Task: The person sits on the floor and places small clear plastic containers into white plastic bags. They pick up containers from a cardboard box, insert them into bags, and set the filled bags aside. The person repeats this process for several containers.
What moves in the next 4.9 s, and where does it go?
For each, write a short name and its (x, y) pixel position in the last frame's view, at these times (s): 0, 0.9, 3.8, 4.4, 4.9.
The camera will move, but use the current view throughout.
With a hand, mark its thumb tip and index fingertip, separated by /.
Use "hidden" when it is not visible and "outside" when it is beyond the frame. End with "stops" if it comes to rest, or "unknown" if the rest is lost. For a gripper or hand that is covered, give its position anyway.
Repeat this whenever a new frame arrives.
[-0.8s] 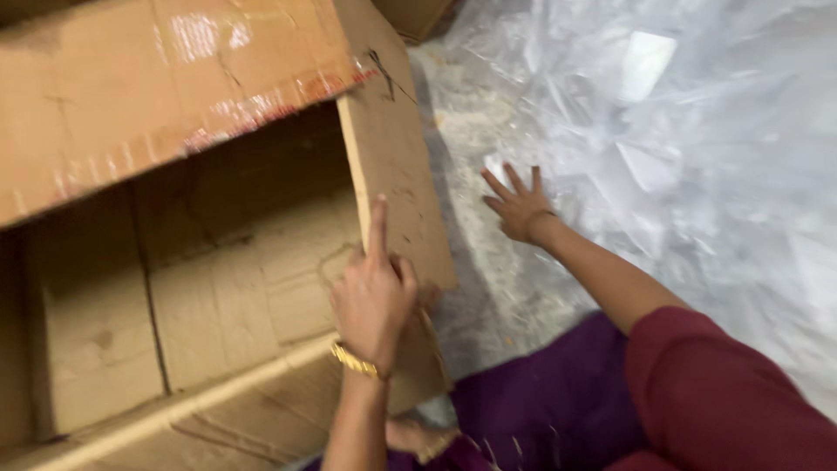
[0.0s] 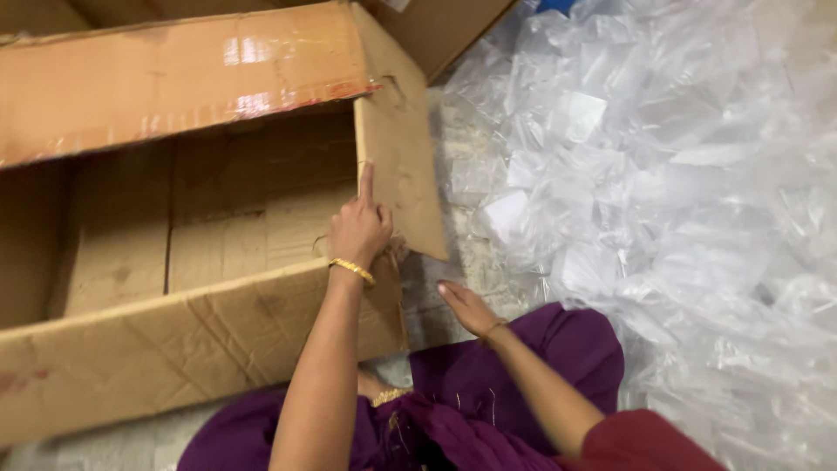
large open brown cardboard box: (196, 216) (168, 219) (301, 163) (260, 199) (280, 202)
left hand: (383, 207)/(369, 161) (213, 359)/(232, 344) (244, 218)/(226, 205) outside (274, 331)/(298, 310)
right hand: (441, 286)/(438, 276) (371, 280)/(373, 250) (412, 290)/(395, 277) (410, 256)/(417, 243) (433, 222)/(434, 179)

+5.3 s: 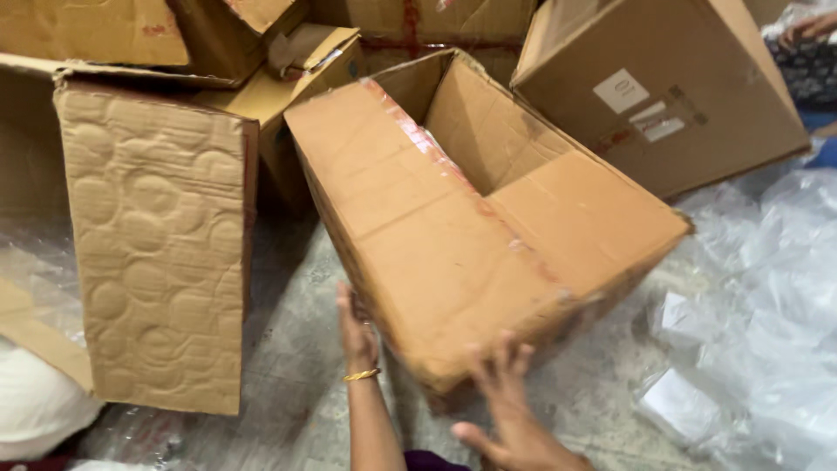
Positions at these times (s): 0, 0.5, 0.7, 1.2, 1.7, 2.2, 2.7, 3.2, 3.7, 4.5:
large open brown cardboard box: (471, 222) (464, 232) (460, 225) (406, 225) (396, 203) (399, 165) (405, 170) (430, 165) (406, 164) (398, 173)
left hand: (337, 304)/(346, 286) (413, 388)/(371, 361) (426, 389)/(374, 358) (257, 357)/(238, 353) (354, 315)/(315, 317) (431, 305)/(423, 290) (451, 360)/(451, 346) (482, 348)/(482, 338) (473, 367)/(473, 356) (453, 364)/(454, 359)
right hand: (460, 424)/(477, 348) (596, 206)/(625, 184) (617, 206)/(644, 202) (513, 335)/(546, 283) (480, 327)/(497, 255) (463, 268)/(484, 208) (470, 269)/(486, 203) (485, 240)/(500, 176) (471, 254)/(487, 191) (494, 322)/(513, 270)

